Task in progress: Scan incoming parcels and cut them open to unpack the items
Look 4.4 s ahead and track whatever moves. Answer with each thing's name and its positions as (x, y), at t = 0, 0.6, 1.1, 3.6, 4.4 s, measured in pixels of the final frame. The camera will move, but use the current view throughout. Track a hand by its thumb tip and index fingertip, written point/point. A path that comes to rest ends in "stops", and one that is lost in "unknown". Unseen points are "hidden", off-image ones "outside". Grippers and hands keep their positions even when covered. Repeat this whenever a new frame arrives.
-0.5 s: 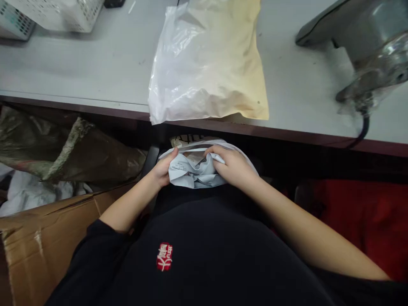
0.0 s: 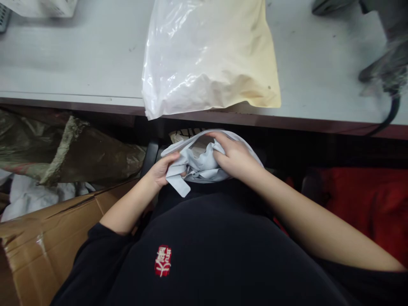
white plastic garment bag: (210, 143) (201, 146) (204, 148) hidden hidden
light grey garment: (199, 164) (198, 163) (208, 157) hidden hidden
white and yellow plastic mailer: (209, 55) (209, 55) (209, 55) (209, 55) outside
right hand: (216, 152)/(201, 135) (212, 173)/(210, 160) (279, 190)/(270, 200) (235, 112)/(234, 48) (235, 39)/(209, 30)

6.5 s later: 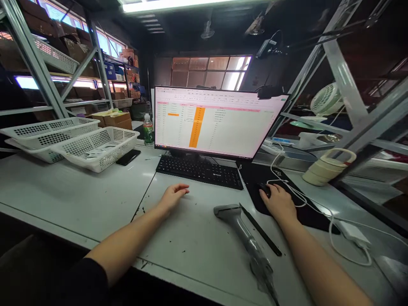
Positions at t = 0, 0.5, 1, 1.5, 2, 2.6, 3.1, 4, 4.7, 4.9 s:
left hand: (188, 188)/(190, 185) (197, 211)/(201, 211) (198, 215)/(202, 212) (198, 217)/(201, 214) (199, 219)/(202, 216) stops

